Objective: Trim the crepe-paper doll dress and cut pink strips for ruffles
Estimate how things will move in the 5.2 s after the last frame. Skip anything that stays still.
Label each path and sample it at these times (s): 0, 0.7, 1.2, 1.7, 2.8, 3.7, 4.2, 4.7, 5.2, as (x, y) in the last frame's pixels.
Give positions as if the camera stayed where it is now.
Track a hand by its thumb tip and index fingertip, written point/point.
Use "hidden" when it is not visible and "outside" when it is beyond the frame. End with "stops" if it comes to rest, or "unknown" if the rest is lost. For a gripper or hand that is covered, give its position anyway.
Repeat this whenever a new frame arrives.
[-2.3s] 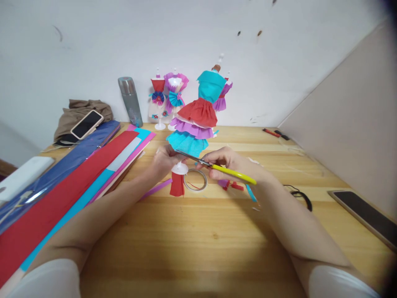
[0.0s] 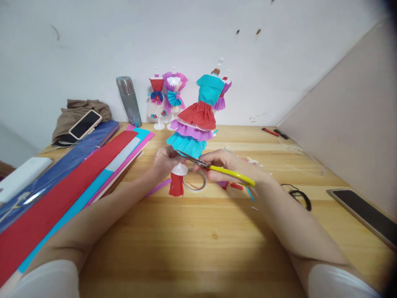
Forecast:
mini mannequin in tiered teal, red and purple dress: (197, 117) (194, 116) (191, 116) (190, 115) (192, 117) (197, 117) (197, 118) (195, 118) (172, 111)
scissors with red and yellow handles: (214, 168) (215, 168) (214, 167) hidden (212, 169) (217, 175) (215, 170) (211, 179) (191, 214)
left hand: (189, 159)/(185, 155) (185, 159)/(183, 156) (181, 158)/(179, 159) (182, 157)/(179, 158) (185, 158)/(182, 156) (172, 152)/(169, 159) (175, 152)/(173, 158) (176, 151)/(173, 156) (168, 145)/(167, 143)
right hand: (199, 178)/(194, 175) (200, 174)/(198, 177) (200, 174)/(204, 179) unknown

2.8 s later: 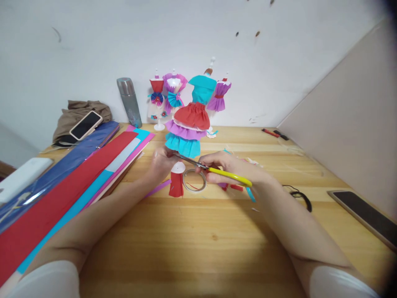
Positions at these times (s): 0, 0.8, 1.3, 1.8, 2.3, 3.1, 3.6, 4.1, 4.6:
mini mannequin in tiered teal, red and purple dress: (192, 118) (197, 118) (197, 119) (195, 119) (172, 112) (169, 125) (170, 124) (167, 124) (166, 124)
scissors with red and yellow handles: (212, 170) (217, 176) (215, 170) (210, 180) (190, 215) (186, 212) stops
left hand: (185, 159)/(182, 156) (172, 152)/(169, 159) (175, 153)/(173, 159) (176, 151)/(173, 156) (168, 146)/(167, 144) (167, 150)/(164, 145) stops
right hand: (200, 180)/(202, 179) (202, 186)/(205, 184) (201, 183)/(203, 178) (198, 194)/(207, 188) (191, 223)/(184, 210) (182, 143)/(185, 147) (178, 142)/(182, 136) (178, 141)/(180, 141) (178, 145)/(182, 143)

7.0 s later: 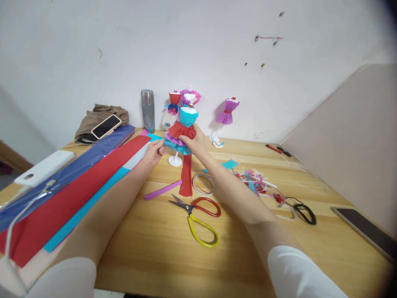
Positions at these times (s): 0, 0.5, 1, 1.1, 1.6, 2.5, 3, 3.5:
right hand: (178, 135)/(182, 125) (177, 136)/(182, 126) (183, 133)/(180, 126) (188, 131)/(180, 127) (199, 138)/(195, 138) (190, 151)/(192, 148) (191, 150)/(194, 151) (196, 148)/(194, 149)

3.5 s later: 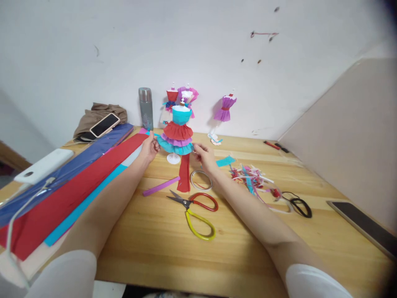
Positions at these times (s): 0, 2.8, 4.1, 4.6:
left hand: (154, 127)/(156, 140) (220, 235)/(205, 228) unknown
right hand: (193, 144)/(191, 146) (205, 179)/(206, 185) (174, 206)/(156, 191) (175, 207)/(162, 166)

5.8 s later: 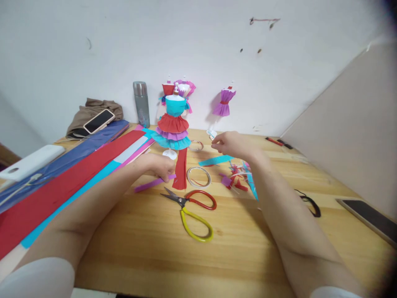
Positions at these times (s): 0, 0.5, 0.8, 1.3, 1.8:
narrow purple paper strip: (155, 182) (167, 164) (171, 161) (160, 179) (160, 179)
short red crepe-paper strip: (181, 169) (181, 169) (181, 169) (182, 169) (187, 164)
left hand: (165, 179)/(164, 176) (177, 161)/(166, 157) (180, 153)/(167, 156) (146, 157)/(145, 156) (154, 161)/(153, 163)
right hand: (214, 145)/(212, 147) (178, 158)/(178, 157) (181, 146)/(189, 150) (187, 164)/(180, 166) unknown

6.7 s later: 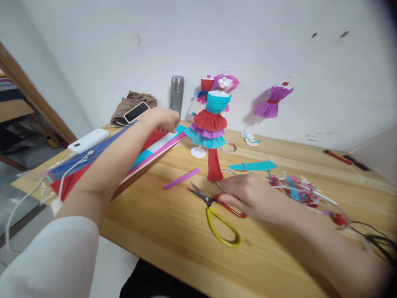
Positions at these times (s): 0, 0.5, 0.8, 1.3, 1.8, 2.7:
long red crepe-paper sheet: (87, 170) (128, 154) (125, 148) (128, 161) (128, 161) (128, 144)
pale pink paper piece: hidden (159, 138) (159, 138) (168, 145) (178, 146) (183, 157)
left hand: (171, 134)/(168, 137) (147, 144)/(145, 145) (144, 137)/(143, 137) (160, 149)/(162, 143) (173, 152)/(169, 154) (160, 145)/(153, 149)

